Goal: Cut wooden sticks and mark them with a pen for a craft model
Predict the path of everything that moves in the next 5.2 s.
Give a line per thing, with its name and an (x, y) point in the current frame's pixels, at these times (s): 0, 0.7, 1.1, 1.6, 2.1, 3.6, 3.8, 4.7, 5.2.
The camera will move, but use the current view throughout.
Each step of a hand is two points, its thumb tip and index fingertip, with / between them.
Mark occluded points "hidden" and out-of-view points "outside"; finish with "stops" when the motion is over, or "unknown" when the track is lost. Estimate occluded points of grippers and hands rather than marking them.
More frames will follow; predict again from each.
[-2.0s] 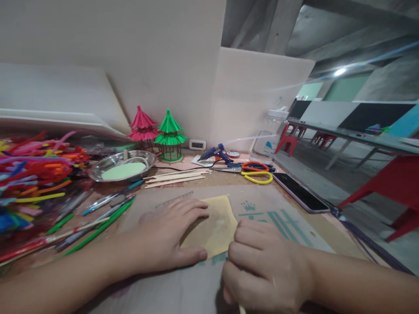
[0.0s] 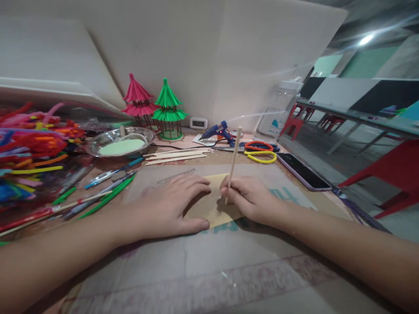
thin wooden stick: (233, 166) (235, 174) (234, 167) (233, 171) (231, 176) (246, 164) (246, 165) (236, 173) (233, 170)
right hand: (223, 194)/(225, 206) (222, 195)/(225, 207) (222, 194)/(226, 206) (220, 196)/(223, 207) (221, 197)/(224, 209) (236, 162)/(238, 176) (236, 164)/(238, 176) (225, 195)/(226, 208) (223, 196)/(223, 208)

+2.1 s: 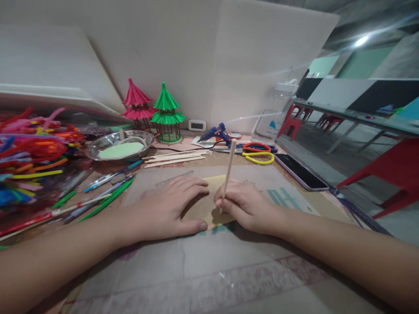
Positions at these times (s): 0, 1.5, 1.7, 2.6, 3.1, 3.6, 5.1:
thin wooden stick: (227, 177) (241, 166) (241, 166) (232, 174) (229, 171) (228, 172) (250, 176)
right hand: (219, 198)/(222, 210) (233, 163)/(235, 176) (233, 165)/(235, 177) (223, 196)/(224, 208) (221, 196)/(222, 208) (220, 196)/(221, 209) (237, 154)/(230, 158)

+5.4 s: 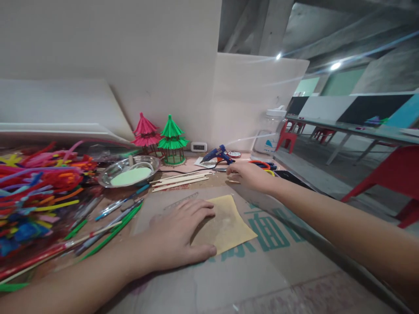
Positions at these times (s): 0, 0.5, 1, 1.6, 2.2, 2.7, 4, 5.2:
thin wooden stick: hidden (177, 186) (181, 182) (236, 185) (241, 180) (231, 183) (229, 190) (211, 232)
thin wooden stick: hidden (174, 189) (180, 197) (179, 189) stops
left hand: (215, 253)/(215, 216) (215, 251)/(215, 215) (216, 253)/(215, 216) (217, 252)/(217, 216) (216, 250)/(217, 215) (214, 252)/(217, 215) (209, 251)/(216, 215) (213, 204)/(215, 211)
right hand: (231, 178)/(227, 178) (192, 185)/(193, 187) (194, 186)/(194, 188) (230, 179)/(234, 191) (226, 198)/(230, 209) (220, 210)/(222, 218) (225, 211)/(219, 220) (213, 296)/(209, 288)

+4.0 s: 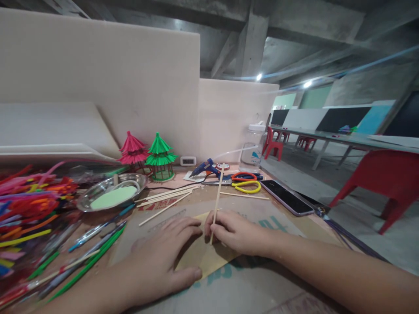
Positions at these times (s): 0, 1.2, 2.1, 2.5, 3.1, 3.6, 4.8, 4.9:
thin wooden stick: (217, 206) (193, 256) (193, 257) (199, 256) (195, 243) (203, 216) (231, 210) (231, 207)
left hand: (198, 276)/(205, 233) (194, 225)/(199, 232) (196, 231)/(197, 235) (199, 250)/(202, 258) (186, 206)/(187, 217) (180, 205)/(181, 221) (199, 238)/(196, 237) (200, 251)/(203, 237)
right hand: (213, 229)/(207, 239) outside (190, 290)/outside (186, 284)/(196, 295) (197, 258)/(191, 260) (212, 226)/(204, 222) (221, 216)/(223, 220) (220, 220)/(223, 226)

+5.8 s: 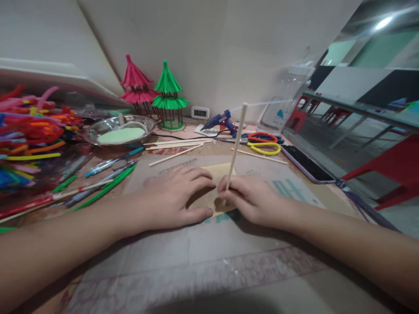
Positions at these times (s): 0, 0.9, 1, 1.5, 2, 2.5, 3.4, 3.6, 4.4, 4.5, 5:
thin wooden stick: (234, 154) (207, 165) (200, 163) (226, 140) (258, 150) (311, 163) (237, 145) (242, 142) (248, 154) (246, 155) (228, 154)
left hand: (210, 213)/(213, 193) (205, 209)/(209, 190) (205, 209)/(207, 192) (205, 211)/(210, 188) (205, 212)/(212, 188) (200, 214)/(211, 190) (208, 211)/(212, 188) stops
right hand: (218, 191)/(215, 198) (209, 196)/(210, 204) (208, 200)/(209, 207) (236, 156)/(226, 160) (247, 149)/(246, 152) (244, 149)/(238, 161) (249, 147)/(246, 148) (253, 144)/(247, 145) (218, 193)/(221, 200) (218, 195)/(222, 203) (216, 197)/(218, 204)

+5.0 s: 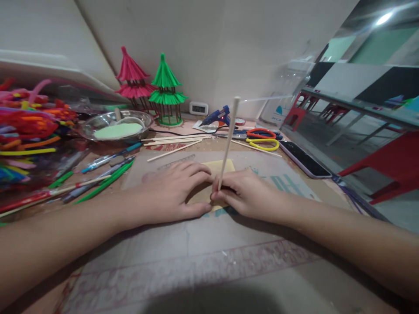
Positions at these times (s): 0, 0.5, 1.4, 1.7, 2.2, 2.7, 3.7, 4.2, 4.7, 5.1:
thin wooden stick: (228, 148) (212, 167) (214, 167) (216, 163) (216, 165) (223, 165) (214, 161) (243, 149) (237, 156) (225, 166)
left hand: (211, 206)/(212, 186) (205, 186)/(230, 175) (198, 169)/(214, 173) (201, 166)/(214, 171) (205, 175)/(220, 174) (203, 176)/(207, 201) (215, 173)/(202, 185) (207, 201)/(211, 185) (211, 202)/(210, 191) (205, 206)/(205, 192)
right hand: (216, 191)/(218, 198) (212, 176)/(221, 200) (226, 158)/(223, 161) (228, 157)/(217, 152) (240, 151)/(231, 155) (243, 149)/(222, 150) (230, 169)/(213, 165) (221, 175)/(221, 185) (222, 185)/(220, 192) (217, 185)/(217, 193)

